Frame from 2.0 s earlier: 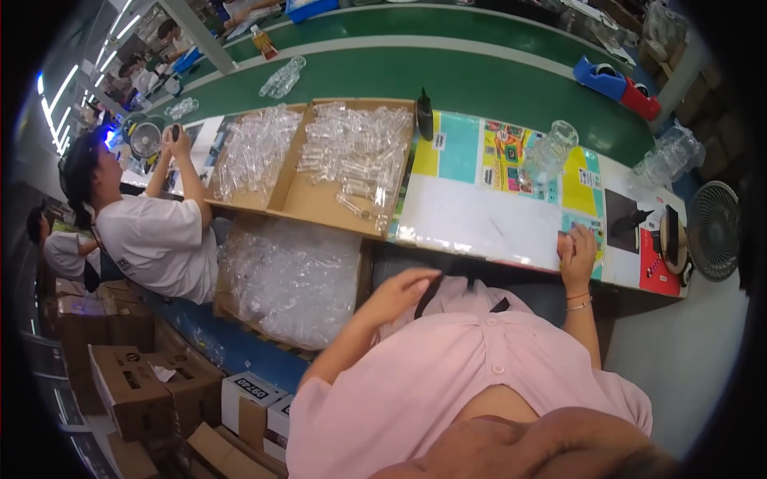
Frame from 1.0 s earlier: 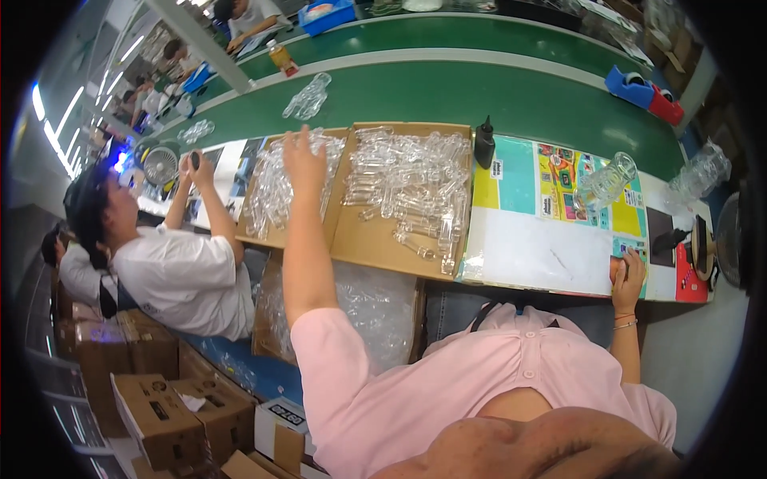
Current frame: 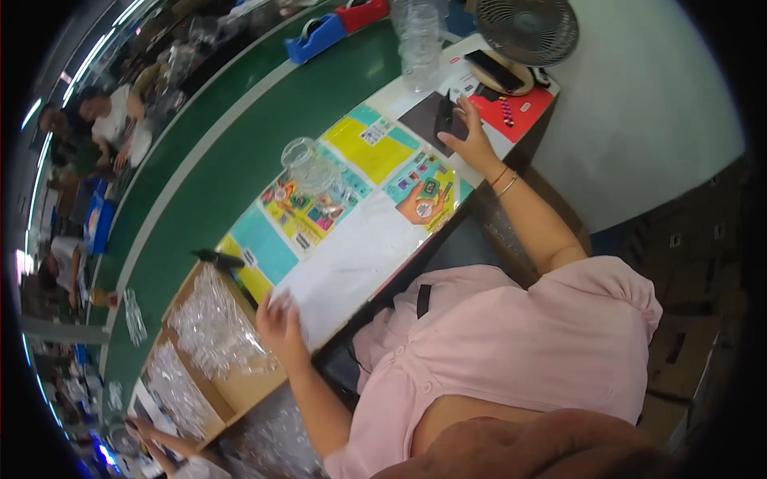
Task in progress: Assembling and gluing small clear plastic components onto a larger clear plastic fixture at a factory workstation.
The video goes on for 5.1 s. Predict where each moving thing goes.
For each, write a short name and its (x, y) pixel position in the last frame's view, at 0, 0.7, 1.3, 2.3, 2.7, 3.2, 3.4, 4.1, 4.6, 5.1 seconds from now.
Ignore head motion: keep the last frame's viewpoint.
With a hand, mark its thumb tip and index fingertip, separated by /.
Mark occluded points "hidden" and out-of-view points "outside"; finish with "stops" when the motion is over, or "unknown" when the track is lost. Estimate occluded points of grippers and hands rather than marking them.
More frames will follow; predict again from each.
black glue bottle: (445, 116) (452, 214) (463, 281) (381, 189) (384, 190) (390, 189) (398, 187) (404, 203) (404, 209) (413, 195)
small clear plastic arm piece: (279, 307) (334, 298) (322, 315) (308, 288) (308, 288) (308, 288) (308, 288) (309, 290) (334, 276) (316, 273)
left hand: (292, 308)/(275, 294) (338, 314)/(320, 302) (318, 331)/(305, 320) (389, 291)/(380, 278) (385, 290)/(378, 292) (396, 312)/(385, 315) (406, 311)/(398, 301) (308, 304)/(293, 297) (323, 284)/(314, 273) (308, 291)/(293, 278)
right hand: (446, 133)/(467, 97) (480, 223)/(432, 211) (476, 298)/(438, 288) (374, 214)/(386, 175) (377, 217)/(387, 177) (382, 216)/(392, 176) (387, 211)/(393, 179) (393, 233)/(401, 195) (394, 237)/(397, 203) (402, 231)/(405, 196)

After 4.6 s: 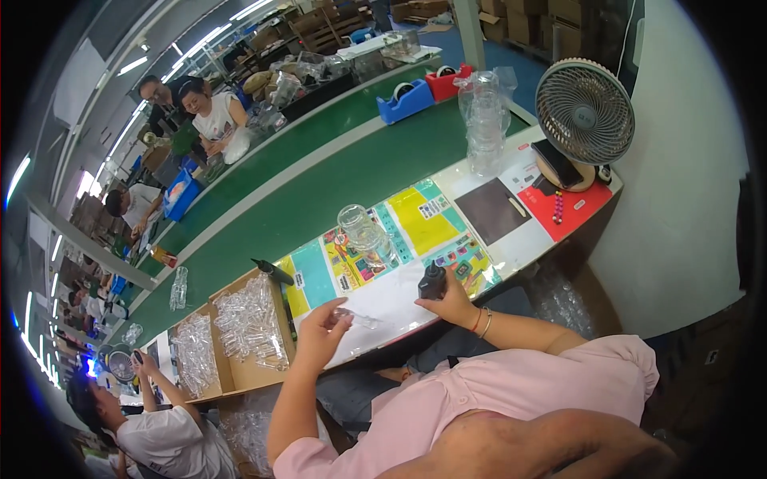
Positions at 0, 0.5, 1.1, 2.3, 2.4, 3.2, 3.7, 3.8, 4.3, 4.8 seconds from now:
black glue bottle: (433, 283) (444, 273) (389, 305) (403, 268) (401, 282) (375, 316) (374, 310) (373, 310) (366, 331) (374, 355)
small clear plastic arm piece: (356, 319) (342, 311) (333, 317) (350, 305) (352, 308) (350, 313) (346, 314) (345, 314) (347, 316) (364, 333)
left hand: (348, 322)/(344, 311) (332, 322)/(326, 309) (339, 334)/(325, 320) (356, 326)/(334, 311) (358, 328)/(336, 314) (358, 338)/(333, 326) (353, 338)/(328, 328) (352, 338)/(327, 328) (353, 336)/(332, 322) (356, 344)/(339, 321)
right hand: (419, 304)/(433, 275) (427, 300)/(438, 272) (403, 325)/(385, 291) (427, 242)/(404, 239) (421, 259)/(406, 245) (381, 322)/(387, 282) (381, 311)/(383, 277) (380, 311)/(382, 277) (375, 346)/(364, 313) (383, 378)/(375, 350)

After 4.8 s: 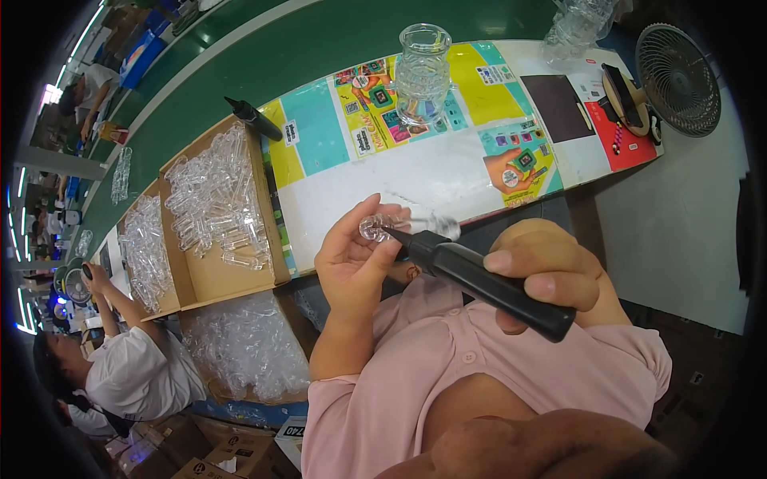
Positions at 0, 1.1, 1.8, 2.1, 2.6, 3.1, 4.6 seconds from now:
black glue bottle: (491, 285) (470, 290) (483, 129) (483, 139) (489, 149) (486, 138) (507, 138)
small clear plastic arm piece: (410, 224) (397, 229) (368, 166) (365, 120) (362, 136) (362, 136) (348, 137)
small clear plastic arm piece: hidden hidden hidden hidden hidden (250, 234) (392, 198)
left hand: (396, 242)/(370, 202) (392, 246)/(362, 212) (372, 167)/(352, 144) (372, 129)/(355, 111) (212, 239)/(200, 240) (236, 254)/(225, 244) (357, 155)/(333, 136)
right hand: (488, 322)/(525, 285) (488, 313)/(515, 308) (501, 112)/(479, 114) (496, 118)/(473, 123) (496, 123)/(475, 130) (498, 114)/(474, 119) (517, 117)/(489, 115)

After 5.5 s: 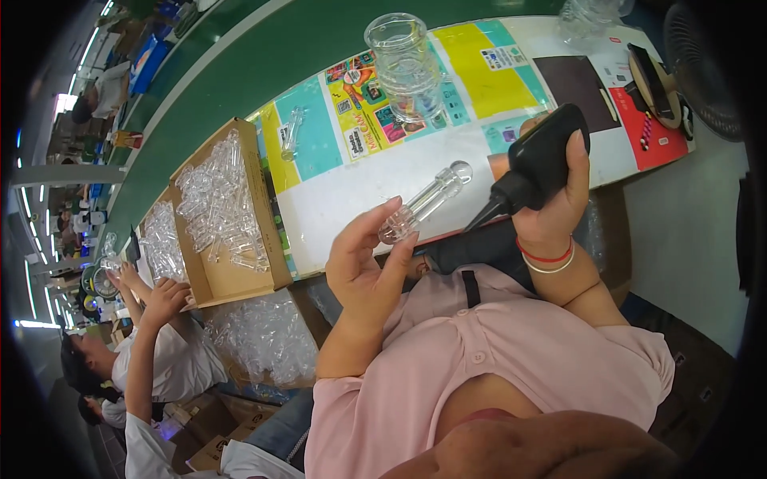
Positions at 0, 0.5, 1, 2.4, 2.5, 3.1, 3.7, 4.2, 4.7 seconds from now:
black glue bottle: (539, 162) (523, 262) (500, 283) (475, 352) (471, 354) (459, 363) (487, 167) (542, 68) (555, 77)
small clear plastic arm piece: (425, 201) (409, 224) (398, 226) (421, 273) (420, 277) (395, 253) (389, 241) (404, 220) (437, 213)
left hand: (412, 239)/(385, 213) (415, 278)/(367, 265) (408, 280)/(363, 280) (403, 293)/(372, 258) (402, 296)/(369, 260) (395, 283)/(357, 270) (391, 266)/(365, 258) (404, 231)/(382, 202) (430, 206)/(407, 177)
right hand: (583, 134)/(546, 114) (548, 286)/(542, 203) (509, 317)/(523, 217) (479, 384)/(514, 355) (478, 386)/(511, 360) (461, 364)/(489, 375) (525, 133)/(501, 133) (551, 80)/(532, 72) (553, 115)/(508, 102)

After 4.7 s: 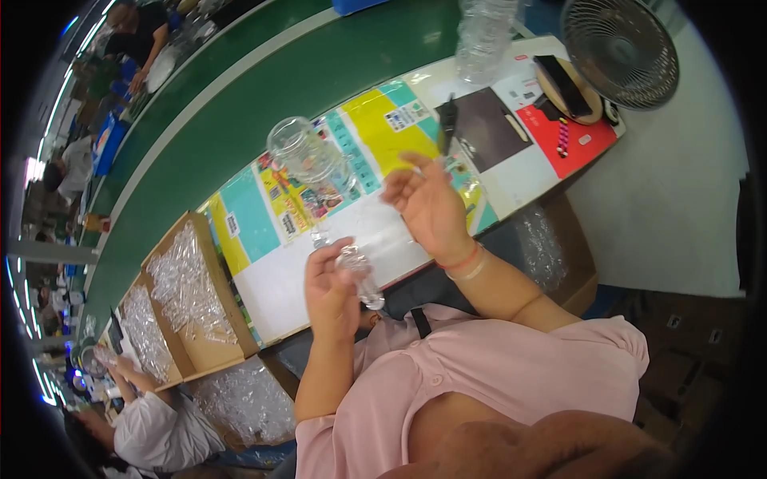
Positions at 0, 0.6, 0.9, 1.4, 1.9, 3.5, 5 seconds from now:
large clear plastic body: (309, 157) (316, 151) (317, 227) (323, 303) (409, 351) (416, 393) (254, 328)
small clear plastic arm piece: (358, 275) (417, 225) (438, 239) (407, 291) hidden hidden (285, 356)
left hand: (349, 272)/(328, 250) (333, 185)/(298, 143) (350, 289)/(303, 206) (363, 358)/(311, 272) (407, 383)/(381, 317) (421, 393)/(409, 351) (269, 343)/(258, 304)
right hand: (445, 165)/(404, 165) (435, 185)/(410, 176) (461, 216)/(433, 187) (413, 293)/(402, 252) (448, 291)/(397, 247) (422, 336)/(383, 338) (314, 232)/(305, 204)

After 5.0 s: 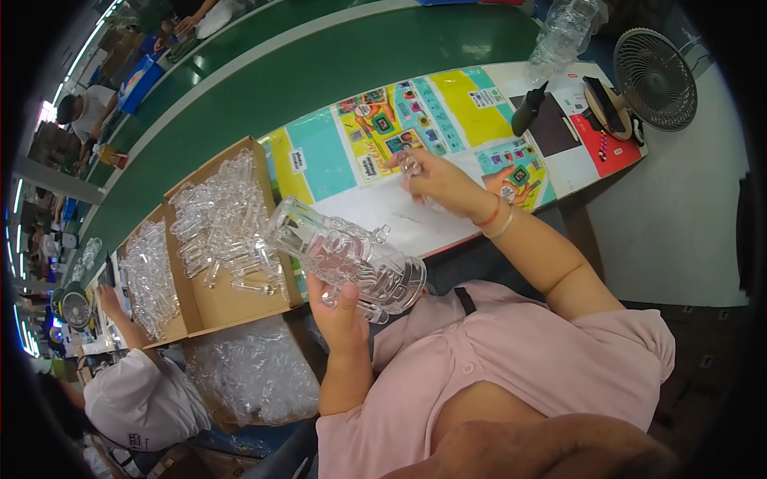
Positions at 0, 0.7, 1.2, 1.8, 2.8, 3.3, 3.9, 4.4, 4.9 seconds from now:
large clear plastic body: (348, 257) (394, 251) (473, 297) (521, 340) (448, 255) (520, 341) (440, 256) (406, 275) (479, 299)
small clear plastic arm piece: (411, 170) (465, 241) hidden hidden (523, 269) (510, 266) (497, 263) (494, 221) (476, 213)
small clear plastic arm piece: (357, 307) (392, 309) (430, 321) hidden (423, 314) (423, 314) (423, 313) (416, 317) hidden
left hand: (350, 285)/(326, 245) (415, 295)/(367, 240) (454, 340)/(442, 274) (483, 340)/(500, 280) (374, 244)/(434, 227) (476, 346)/(481, 305) (403, 255)/(445, 241) (359, 299)/(387, 227) (476, 347)/(461, 286)
right hand: (405, 180)/(394, 153) (469, 225)/(429, 220) (524, 263)/(442, 249) (539, 303)/(479, 325) (463, 190)/(422, 235) (518, 294)/(474, 325) (455, 181)/(419, 218) (481, 238)/(470, 204) (478, 240)/(479, 220)

